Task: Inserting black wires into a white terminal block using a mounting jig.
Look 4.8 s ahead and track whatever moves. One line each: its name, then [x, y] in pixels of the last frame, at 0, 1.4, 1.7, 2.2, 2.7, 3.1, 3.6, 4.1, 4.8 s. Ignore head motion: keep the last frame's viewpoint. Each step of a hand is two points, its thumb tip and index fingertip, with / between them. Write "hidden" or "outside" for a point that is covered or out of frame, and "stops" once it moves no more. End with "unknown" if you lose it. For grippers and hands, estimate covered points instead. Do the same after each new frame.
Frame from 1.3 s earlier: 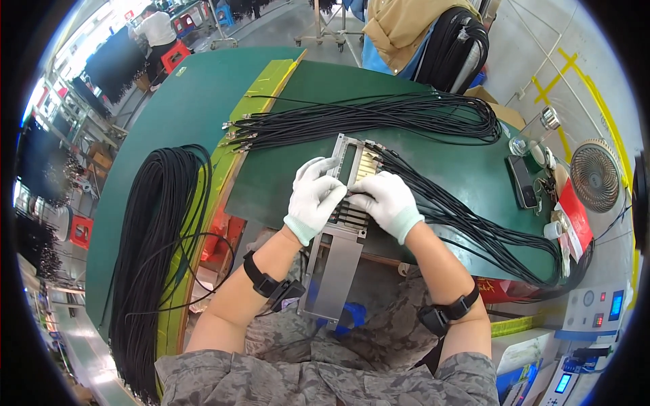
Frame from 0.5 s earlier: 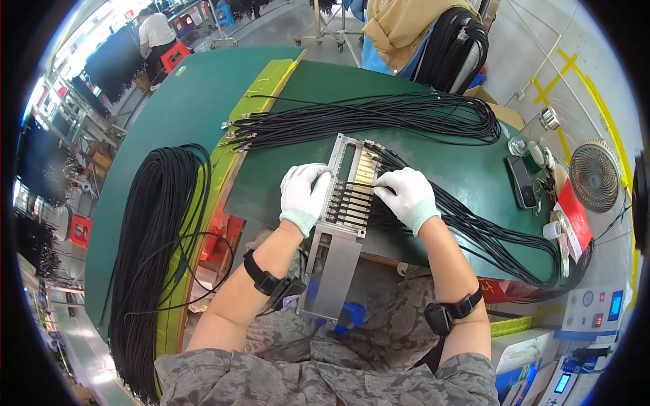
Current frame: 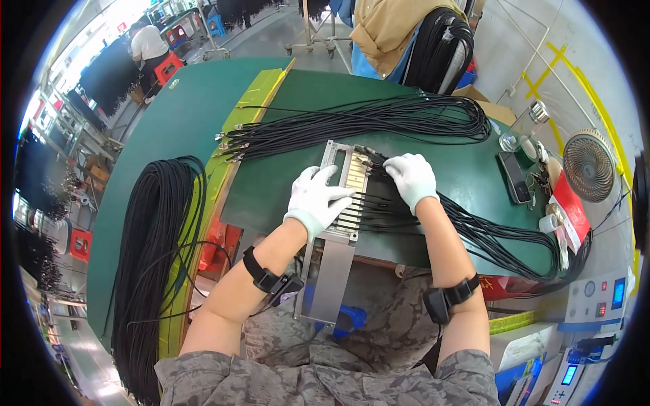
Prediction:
black cable with connector: [382, 168] [352, 181] [352, 183] [355, 194] stops
black cable with connector: hidden hidden hidden [369, 172] [369, 167] [359, 175] [357, 178] [358, 182] [359, 192]
left hand: [347, 202]/[348, 192] [320, 175]/[319, 172] [318, 176]/[319, 173] [346, 197]/[350, 182] [343, 192]/[342, 182] [339, 182]/[337, 179] [321, 171]/[319, 169] [340, 185]/[343, 174] [349, 199]/[351, 191]
right hand: [388, 170]/[389, 169] [370, 186]/[372, 182] [374, 187]/[377, 184] [377, 176]/[380, 173] [375, 174]/[378, 172] [363, 178]/[365, 173] [370, 181]/[373, 181] [367, 181]/[371, 182] [380, 187]/[385, 183]

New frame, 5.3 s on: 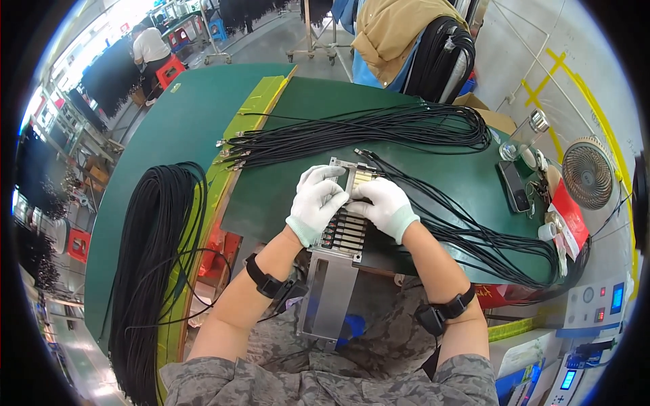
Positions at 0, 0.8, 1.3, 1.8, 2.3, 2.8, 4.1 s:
black cable with connector: hidden hidden hidden [386, 179] [360, 184] [361, 187] hidden
left hand: [344, 197]/[340, 195] [327, 185]/[324, 188] [322, 183]/[322, 181] [356, 208]/[358, 193] [342, 186]/[338, 183] [330, 181]/[328, 178] [358, 204]/[360, 188]
right hand: [349, 210]/[354, 200] [372, 195]/[373, 193] [374, 195]/[376, 193] [388, 177]/[394, 176] [366, 190]/[369, 182] [374, 191]/[376, 190] [386, 175]/[389, 172]

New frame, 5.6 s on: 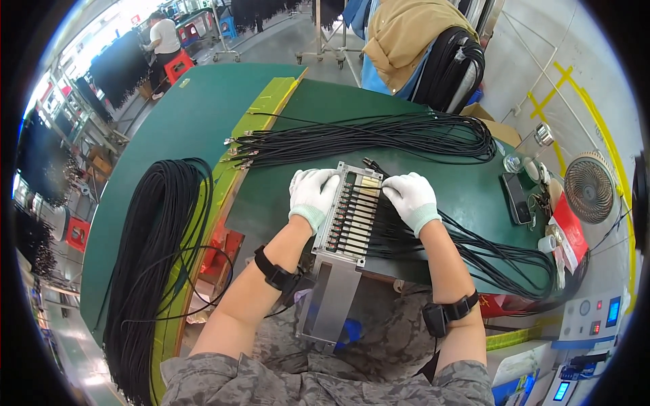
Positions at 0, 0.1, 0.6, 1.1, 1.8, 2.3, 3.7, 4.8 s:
black cable with connector: hidden hidden [394, 174] [363, 180] [370, 179] [371, 183] hidden hidden
black cable with connector: hidden hidden hidden [373, 166] [373, 166] [373, 166] [376, 184] [375, 186]
left hand: [336, 179]/[336, 175] [348, 186]/[346, 179] [361, 202]/[362, 189] [353, 181]/[348, 179] [336, 169]/[333, 167] [333, 172]/[332, 169] [357, 178]/[356, 174] [361, 179]/[355, 180]
right hand: [387, 189]/[388, 187] [382, 190]/[383, 188] [397, 177]/[402, 175] [368, 189]/[367, 180] [384, 186]/[386, 183] [387, 187]/[387, 184] [385, 193]/[383, 179] [389, 189]/[393, 183]

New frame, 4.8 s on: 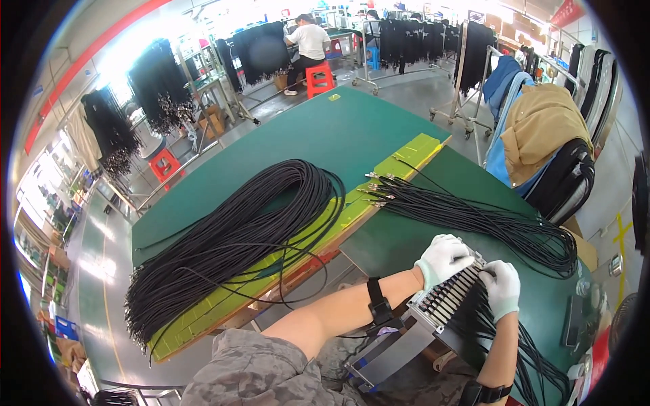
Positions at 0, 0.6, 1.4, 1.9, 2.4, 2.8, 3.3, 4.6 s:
hinged metal jig lid: [391, 352] [391, 352] [391, 352] [391, 352] [391, 361] [452, 284] stops
left hand: [469, 258]/[463, 256] [452, 237]/[446, 237] [448, 239]/[443, 237] [443, 243]/[442, 239] [425, 261]/[429, 257] [428, 263]/[432, 258] [426, 267]/[430, 258] [418, 270]/[428, 247]
right hand: [484, 275]/[489, 271] [486, 269]/[489, 269] [481, 271]/[478, 263] [481, 285]/[475, 265] [410, 353]/[403, 332] [474, 295]/[480, 282] [461, 293]/[466, 282] [453, 278]/[455, 276]

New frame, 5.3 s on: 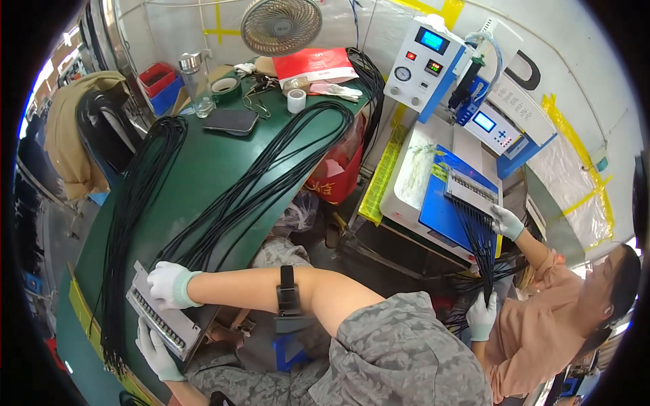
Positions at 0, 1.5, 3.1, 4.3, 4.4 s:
left hand: [152, 331]/[142, 320] [161, 319]/[152, 309] [169, 326]/[153, 312] [170, 325]/[155, 311] unknown
right hand: [163, 307]/[165, 300] [171, 280]/[166, 276] [184, 302]/[169, 291] unknown

